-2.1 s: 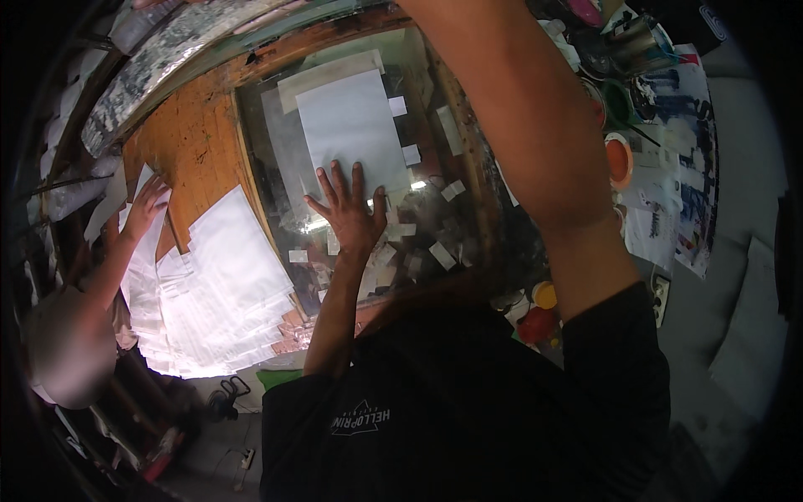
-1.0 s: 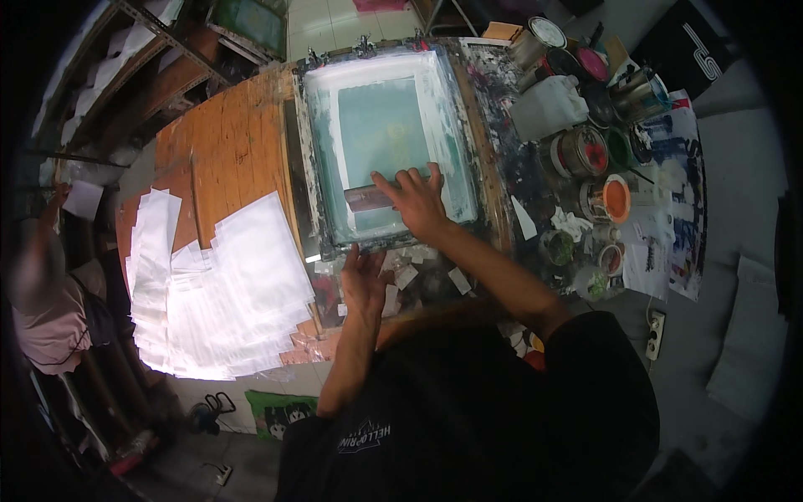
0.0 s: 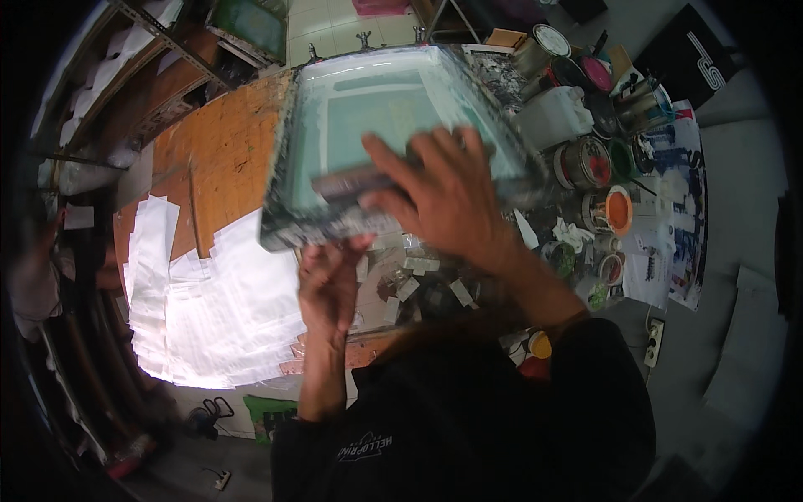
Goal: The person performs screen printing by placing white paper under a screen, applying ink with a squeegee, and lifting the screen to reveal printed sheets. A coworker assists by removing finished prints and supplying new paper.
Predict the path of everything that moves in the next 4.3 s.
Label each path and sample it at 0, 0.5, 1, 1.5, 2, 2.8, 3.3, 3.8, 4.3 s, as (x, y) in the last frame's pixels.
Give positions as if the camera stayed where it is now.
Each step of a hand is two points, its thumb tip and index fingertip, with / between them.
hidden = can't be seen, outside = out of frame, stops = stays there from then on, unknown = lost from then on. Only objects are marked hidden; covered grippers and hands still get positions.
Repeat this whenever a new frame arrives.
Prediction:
hinged screen printing frame: (389, 144) (364, 59) (323, 56) (356, 58) (359, 79) (384, 159) (388, 162) (398, 143) (356, 54)
squeegee: (383, 176) (325, 14) (312, 15) (297, 16) (301, 38) (372, 100) (400, 242) (381, 159) (299, 14)
white sheet: hidden (393, 175) (177, 222) (177, 222) (177, 222) (177, 222) (177, 222) hidden hidden
white sheet: hidden hidden (272, 256) (383, 167) (394, 175) hidden hidden (405, 226) (392, 174)
left hand: (328, 249)/(330, 235) (342, 143)/(340, 138) (310, 278)/(295, 259) (408, 212)/(394, 187) (402, 229)/(390, 201) (356, 273)/(368, 272) (356, 267)/(366, 260) (314, 218)/(325, 201) (322, 146)/(321, 143)
right hand: (371, 201)/(370, 140) (338, 3)/(366, 4) outside (346, 1)/(365, 13) (343, 36)/(354, 33) (384, 101)/(368, 92) (411, 249)/(391, 232) (352, 171)/(388, 135) (313, 7)/(399, 26)

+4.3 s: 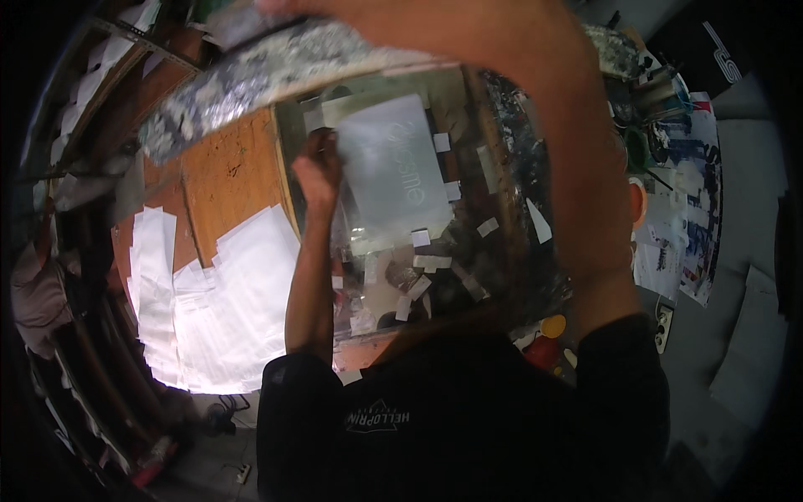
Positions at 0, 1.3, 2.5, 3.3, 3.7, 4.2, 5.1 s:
hinged screen printing frame: (339, 60) (342, 52) (381, 153) (389, 151) (359, 69) (303, 45) (355, 55)
squeegee: (257, 19) (238, 9) (377, 156) (399, 198) (311, 16) (299, 10) outside
white sheet: (391, 169) (191, 240) stops
white sheet: hidden (402, 170) hidden hidden (396, 170) (191, 229) (191, 229)
white sheet: hidden hidden hidden hidden hidden (253, 282) (409, 170)
left hand: (313, 145)/(312, 141) (412, 222)/(397, 199) (355, 265)/(373, 260) (340, 276)/(342, 268) (340, 132)/(329, 128) (237, 294)/(218, 294) (406, 222)/(395, 198)
right hand: (275, 5)/(392, 19) outside (386, 154)/(361, 136) (380, 221)/(375, 164) outside outside outside

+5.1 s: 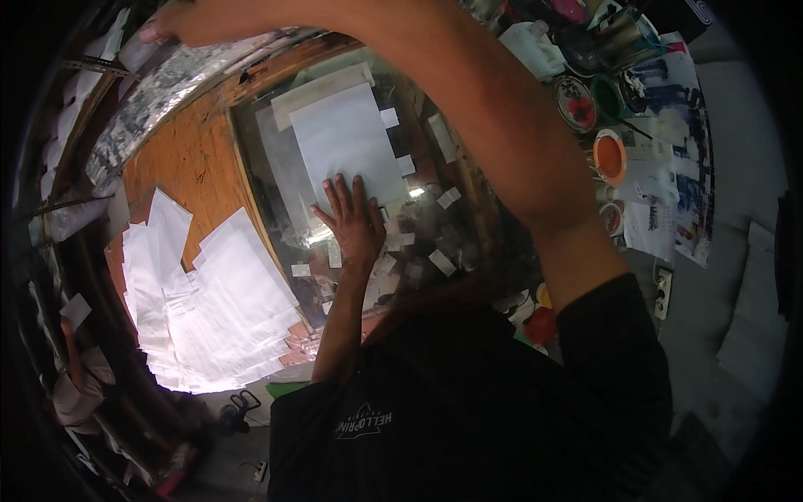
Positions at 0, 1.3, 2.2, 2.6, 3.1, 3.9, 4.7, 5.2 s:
hinged screen printing frame: (226, 60) (340, 136) (237, 103) (194, 69) (217, 81) (226, 65) (341, 137) (345, 131)
squeegee: (144, 44) (352, 171) (170, 89) hidden hidden (146, 56) (349, 189) (321, 74)
white sheet: (345, 148) hidden (337, 161) (261, 176) (153, 238) stops
white sheet: hidden hidden hidden hidden (289, 184) (351, 150) hidden hidden
left hand: (371, 202)/(356, 179) (327, 254)/(338, 244) (274, 130)/(270, 125) (214, 209)/(210, 208) (343, 204)/(323, 183) (381, 199)/(365, 176) (322, 250)/(343, 243) (323, 247)/(344, 242)
right hand: outside/(235, 4) (359, 179)/(343, 173) (158, 81)/(233, 57) (161, 23)/(239, 1) (133, 59)/(209, 24) (198, 15)/(254, 10) (363, 189)/(329, 171) (328, 80)/(301, 68)

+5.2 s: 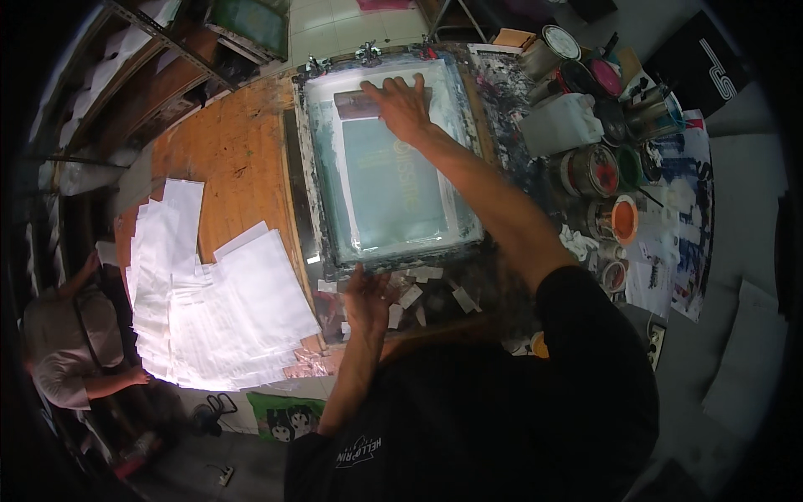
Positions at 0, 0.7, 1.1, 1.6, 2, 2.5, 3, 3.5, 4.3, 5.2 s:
hinged screen printing frame: (391, 161) (392, 149) (364, 73) (310, 62) (344, 62) (351, 70) (391, 165) (388, 168) (404, 161) (356, 78)
squeegee: (381, 102) (373, 138) (312, 24) (302, 23) (294, 22) (284, 21) (403, 186) (384, 133) (391, 207) (303, 40)
white sheet: hidden (399, 228) (392, 178) (174, 236) stops
white sheet: hidden hidden hidden (262, 291) (394, 175) (404, 180) hidden hidden hidden (203, 208)
left hand: (354, 267)/(370, 266) (319, 205)/(320, 183) (350, 143)/(347, 138) (269, 305)/(251, 296) (422, 199)/(413, 175) (407, 234)/(397, 211) (355, 282)/(358, 264) (362, 277)/(374, 268) (337, 264)/(343, 248) (240, 243)/(218, 245)
right hand: (386, 108)/(364, 91) (351, 160)/(363, 99) (329, 12)/(351, 4) outside (338, 9)/(357, 4) (367, 5)/(384, 28) (408, 189)/(396, 166) (390, 138)/(376, 132) (368, 219)/(381, 179) (319, 16)/(387, 25)

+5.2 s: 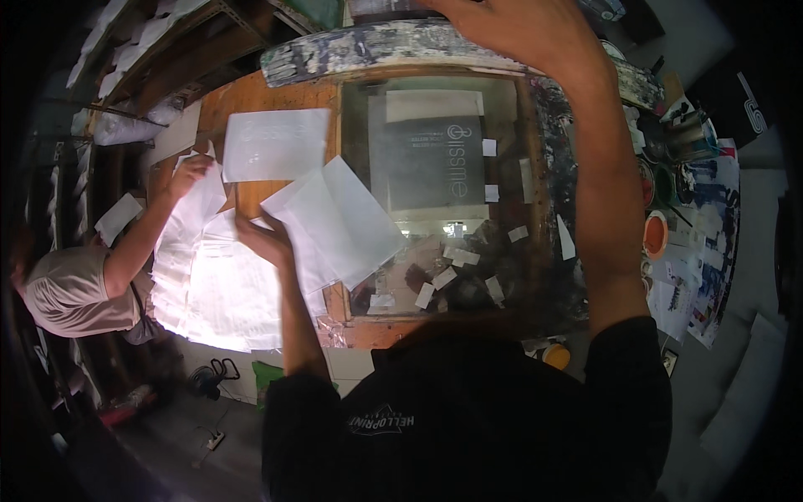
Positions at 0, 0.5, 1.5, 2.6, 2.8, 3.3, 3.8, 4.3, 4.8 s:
hinged screen printing frame: (439, 48) (437, 58) (445, 153) (435, 149) (446, 150) (442, 78) (388, 26) (402, 51) (435, 36)
squeegee: (395, 6) (364, 7) (441, 205) (433, 145) (452, 208) (422, 31) (411, 15) outside outside
white sheet: (354, 220) (442, 155) hidden hidden hidden (441, 165) (323, 170) (219, 195) (219, 195)
white sheet: hidden (318, 229) (318, 229) (318, 229) (318, 229) (318, 229) (318, 229) (409, 168) (457, 160)
left hand: (278, 206)/(255, 205) (461, 197)/(453, 166) (394, 248)/(403, 241) (392, 246)/(405, 253) (391, 246)/(405, 250) (382, 117)/(380, 112) (269, 180)/(268, 178) (439, 200)/(425, 173) (451, 218)/(441, 194)
right hand: outside/(471, 9) outside/(452, 24) (439, 206)/(434, 176) (440, 152)/(422, 132) (448, 214)/(428, 186) (425, 32)/(452, 21) outside outside outside

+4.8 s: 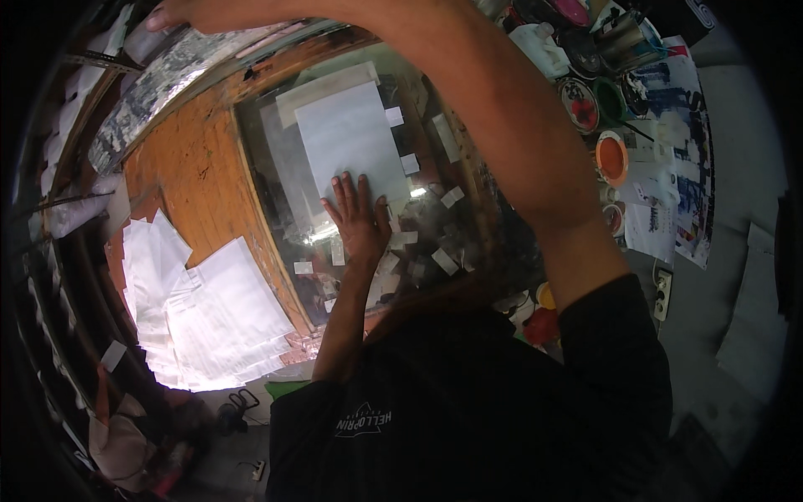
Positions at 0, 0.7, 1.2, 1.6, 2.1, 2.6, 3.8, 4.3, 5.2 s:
hinged screen printing frame: (226, 53) (345, 133) (344, 130) (347, 134) (325, 134) (231, 76) (279, 23) (235, 50) (220, 61)
squeegee: (148, 38) (339, 114) (332, 86) (370, 218) (320, 185) (170, 58) outside outside (142, 44)
white sheet: (351, 146) hidden hidden hidden hidden (355, 151) (161, 206) stops
white sheet: hidden hidden hidden hidden hidden hidden (259, 266) (265, 230) (351, 146)
left hand: (380, 199)/(363, 177) (327, 249)/(342, 241) (334, 251)/(347, 243) (334, 249)/(344, 238) (289, 250)/(296, 236) (301, 118)/(293, 115) (211, 330)/(205, 346) (306, 247)/(282, 231) (380, 195)/(360, 172)
right hand: outside (354, 118)/(335, 107) (340, 91)/(320, 87) (383, 225)/(358, 210) (298, 201)/(311, 162) (180, 31)/(258, 16) outside outside (184, 13)/(212, 4)

